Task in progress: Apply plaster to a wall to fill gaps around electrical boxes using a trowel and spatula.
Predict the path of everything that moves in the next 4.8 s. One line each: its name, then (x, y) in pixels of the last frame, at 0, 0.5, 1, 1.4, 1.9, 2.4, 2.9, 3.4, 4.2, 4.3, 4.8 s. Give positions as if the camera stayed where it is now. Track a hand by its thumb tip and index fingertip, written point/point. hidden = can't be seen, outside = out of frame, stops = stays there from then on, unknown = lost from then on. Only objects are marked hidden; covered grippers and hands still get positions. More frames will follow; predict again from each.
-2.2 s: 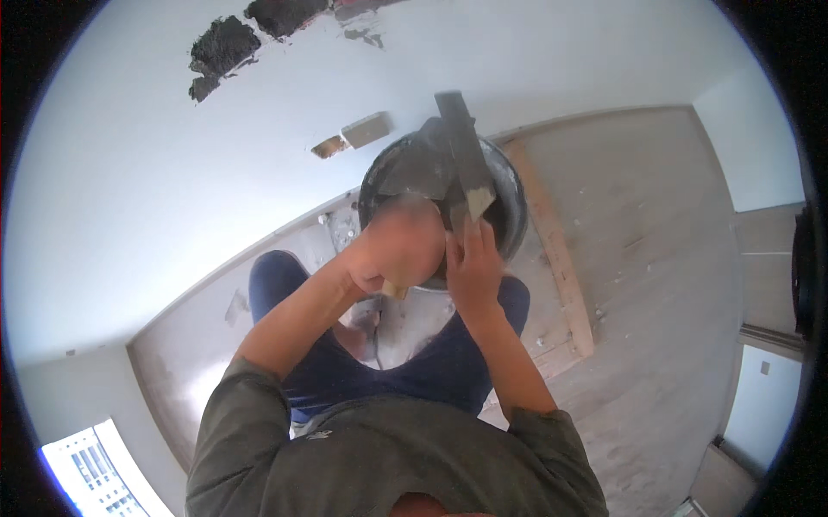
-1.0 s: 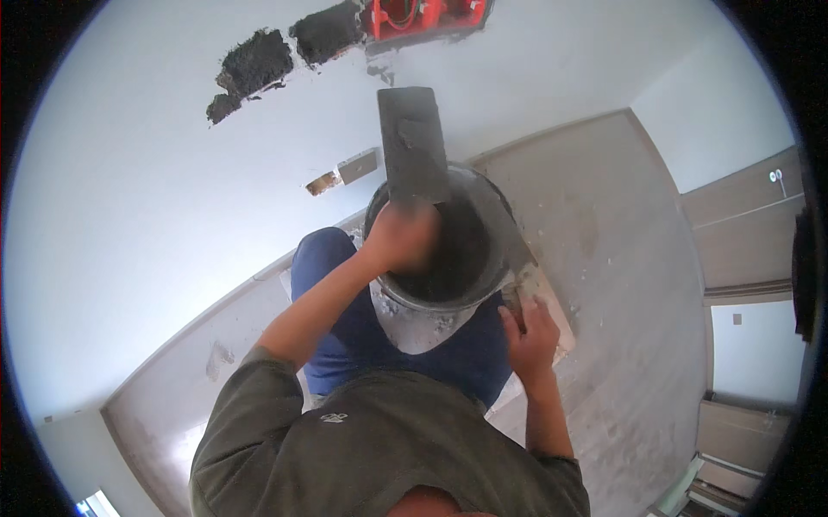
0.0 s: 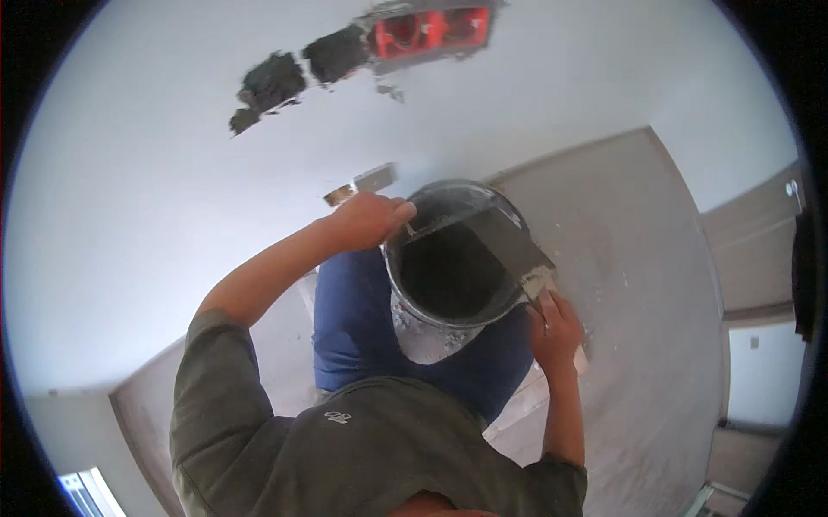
flat cleaver-shaped trowel with straight wooden handle: (433, 227) (401, 239) (393, 221) (404, 232) (401, 150) (398, 149) (400, 177) (395, 190) (410, 233) (410, 233) (403, 224)
bent-neck trowel with dried pale plaster on blade: (523, 261) (526, 214) (468, 103) (442, 50) (447, 51) (470, 61) (490, 189) (490, 194) (452, 50) (446, 35) (459, 48)
left hand: (395, 223)/(399, 213) (367, 258)/(369, 246) (392, 262)/(389, 260) (404, 273)/(403, 276) (426, 196)/(419, 197) (413, 197)/(406, 197) (406, 217)/(401, 214) (363, 214)/(362, 201) (389, 271)/(387, 251) (390, 269)/(386, 249) (392, 263)/(388, 249)
right hand: (533, 307)/(541, 288) (547, 268)/(551, 243) (508, 159)/(500, 129) (508, 82)/(496, 73) (506, 76)/(504, 78) (530, 98)/(525, 95) (513, 234)/(516, 216) (509, 242)/(520, 227) (511, 85)/(500, 68) (508, 61)/(498, 51) (522, 83)/(517, 71)

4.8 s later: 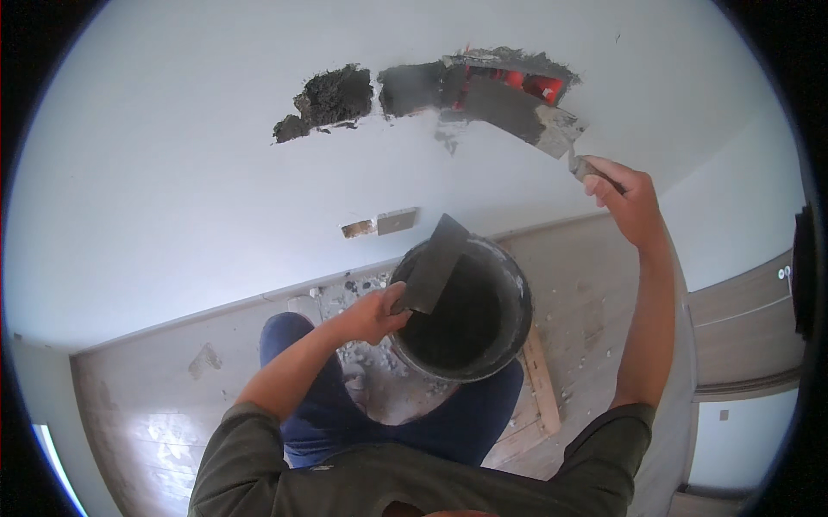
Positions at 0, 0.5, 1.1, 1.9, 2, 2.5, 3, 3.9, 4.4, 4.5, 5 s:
flat cleaver-shaped trowel with straight wooden handle: (427, 278) (405, 255) (385, 270) (379, 258) (387, 269) (469, 295) (451, 302) (446, 275) (434, 289) (443, 297) (433, 286)
bent-neck trowel with dried pale plaster on blade: (536, 123) (553, 170) (516, 238) (475, 302) (489, 302) (501, 310) (491, 309) (526, 296) (518, 313) (530, 307) (538, 245)
left hand: (408, 315)/(405, 299) (392, 304)/(388, 306) (381, 315)/(375, 316) (379, 306)/(374, 303) (388, 315)/(383, 312) (471, 348)/(463, 343) (439, 344)/(432, 342) (445, 311)/(440, 305) (401, 296)/(406, 286) (410, 308)/(414, 298) (429, 327)/(421, 327)
right hand: (586, 176)/(581, 160) (599, 228)/(593, 210) (448, 313)/(447, 309) (511, 338)/(510, 329) (512, 358)/(515, 341) (474, 359)/(495, 352) (527, 351)/(509, 348) (538, 364)/(550, 343) (524, 363)/(537, 344) (532, 356)/(547, 340) (559, 286)/(569, 267)

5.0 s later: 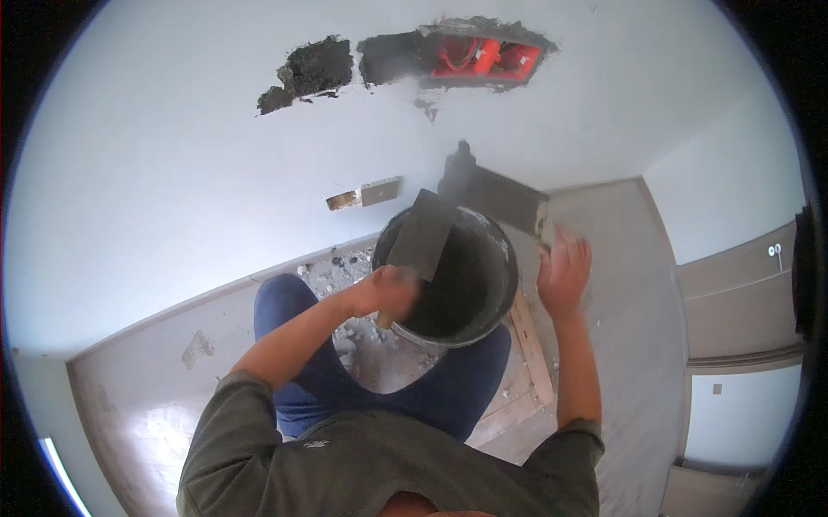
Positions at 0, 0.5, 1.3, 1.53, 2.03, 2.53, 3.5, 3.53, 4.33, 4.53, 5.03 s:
flat cleaver-shaped trowel with straight wooden handle: (418, 252) (374, 215) (414, 158) (421, 135) (427, 124) (428, 122) (417, 124) (419, 126) (415, 127) (412, 127) (408, 128)
bent-neck trowel with dried pale plaster on blade: (520, 207) (499, 69) (504, 67) (507, 66) (502, 60) (520, 64) (490, 37) (487, 31) (489, 76) (475, 84) (495, 82)
left hand: (417, 293)/(408, 293) (392, 257)/(384, 260) (464, 177)/(468, 188) (466, 146)/(468, 156) (467, 140)/(470, 140) (470, 137)/(468, 138) (462, 143)/(462, 138) (463, 143)/(462, 138) (457, 144)/(458, 138) stops
right hand: (544, 247)/(552, 227) (540, 115)/(536, 97) (567, 110)/(565, 102) (569, 111)/(569, 104) (569, 102)/(568, 91) (581, 107)/(581, 102) (556, 52)/(548, 34) (550, 41)/(540, 21) (542, 126)/(540, 113) (519, 135)/(517, 124) (535, 139)/(525, 132)

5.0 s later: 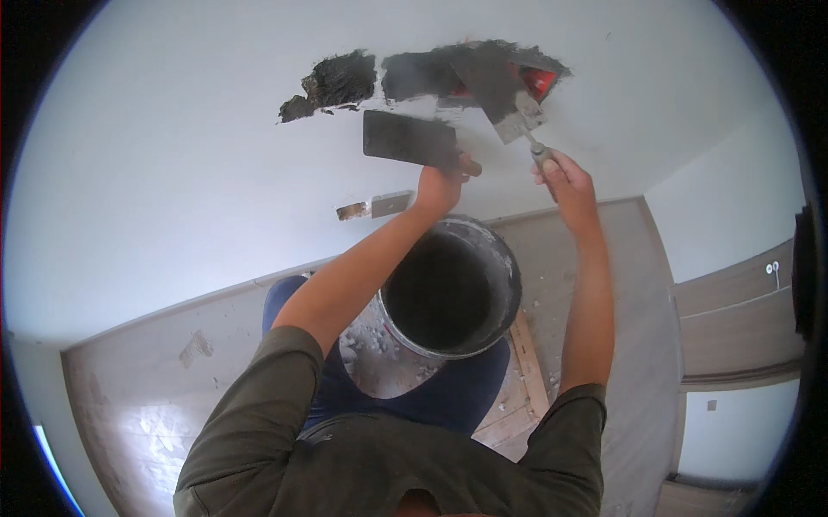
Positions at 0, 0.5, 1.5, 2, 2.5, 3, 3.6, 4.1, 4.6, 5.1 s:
flat cleaver-shaped trowel with straight wooden handle: (422, 142) (423, 146) (414, 147) (411, 154) (315, 227) (315, 232) (287, 238) (283, 238) (342, 243) (326, 225)
bent-neck trowel with dried pale plaster on blade: (510, 103) (475, 124) (513, 90) (494, 111) (415, 118) (410, 146) (408, 147) (345, 98) (297, 125) (394, 193)
left hand: (469, 158)/(467, 156) (461, 169)/(465, 166) (461, 167)/(457, 160) (455, 175)/(453, 172) (366, 238)/(369, 238) (365, 241)/(366, 237) (338, 246)/(341, 239) (345, 252)/(344, 235) (346, 244)/(342, 232) (365, 256)/(368, 251)
right hand: (546, 161)/(536, 153) (496, 187)/(487, 186) (561, 142)/(564, 134) (529, 169)/(526, 161) (432, 176)/(420, 181) (425, 206)/(418, 214) (412, 204)/(382, 187) (326, 142)/(304, 132) (281, 182)/(256, 175) (447, 254)/(423, 259)

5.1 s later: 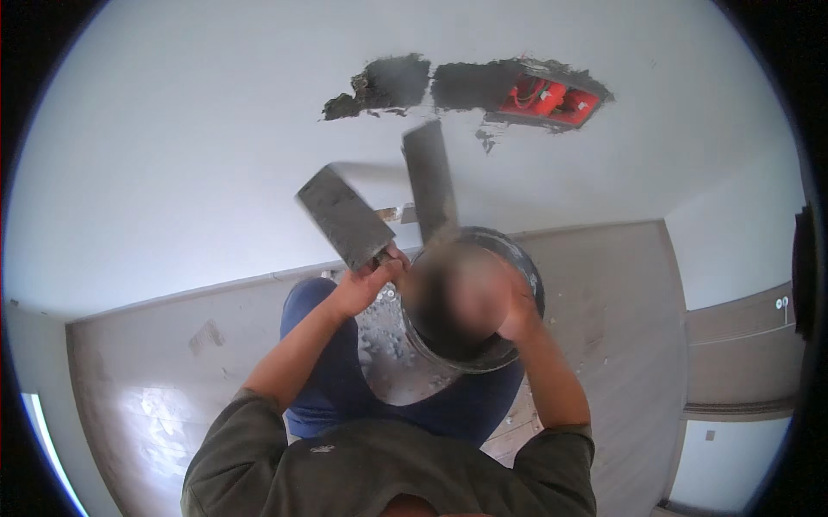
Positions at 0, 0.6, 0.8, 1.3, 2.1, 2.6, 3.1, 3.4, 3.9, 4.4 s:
flat cleaver-shaped trowel with straight wooden handle: (357, 229) (395, 252) (385, 255) (382, 257) (317, 255) (296, 263) (335, 265) (363, 262) (402, 226) (467, 256)
bent-neck trowel with dried pale plaster on blade: (435, 204) (499, 271) (477, 174) (449, 123) (402, 154) (356, 178) (386, 252) (439, 294) (502, 293) (561, 280)
left hand: (395, 263)/(398, 259) (396, 308)/(394, 298) (393, 306)/(390, 298) (391, 305)/(387, 300) (343, 300)/(338, 294) (322, 304)/(319, 299) (347, 320)/(345, 311) (364, 317)/(362, 314) (423, 279)/(424, 274) (431, 280)/(434, 264)
right hand: (483, 271)/(457, 273) (527, 299)/(525, 302) (508, 232)/(514, 218) (482, 177)/(488, 165) (413, 227)/(403, 220) (351, 244)/(357, 247) (443, 294)/(423, 300) (485, 327)/(471, 333) (511, 345)/(522, 334) (568, 332)/(579, 320)

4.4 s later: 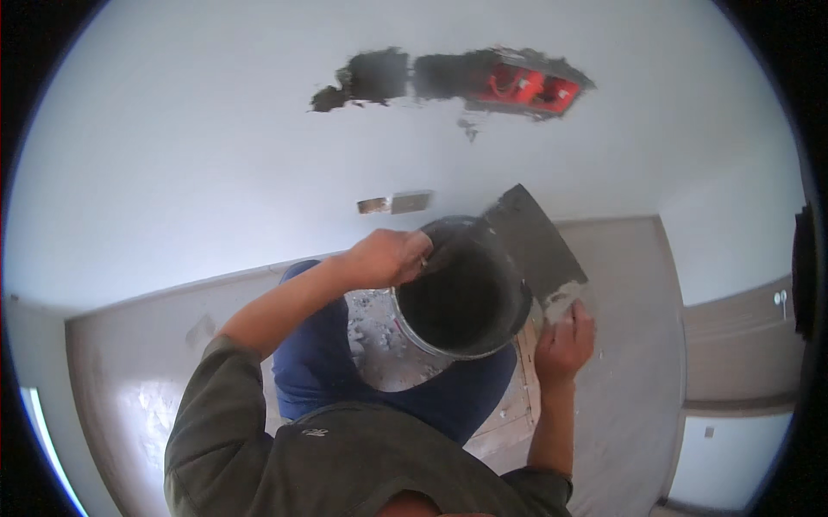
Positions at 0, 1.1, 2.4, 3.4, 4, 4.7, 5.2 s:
flat cleaver-shaped trowel with straight wooden handle: (453, 242) (445, 279) (451, 272) (450, 277) (399, 277) (301, 263) (312, 257)
bent-neck trowel with dried pale plaster on blade: (546, 265) (488, 77) (511, 21) (506, 55) (430, 125) (389, 157) (384, 149)
left hand: (418, 266)/(421, 250) (418, 316)/(417, 291) (426, 309)/(427, 289) (423, 310)/(430, 289) (388, 323)/(394, 314) (318, 308)/(315, 301) (331, 302)/(327, 298)
right hand: (554, 316)/(565, 304) (535, 124)/(536, 96) (588, 81)/(584, 46) (563, 100)/(567, 74) (433, 190)/(425, 184) (391, 214)/(390, 211) (393, 209)/(392, 210)

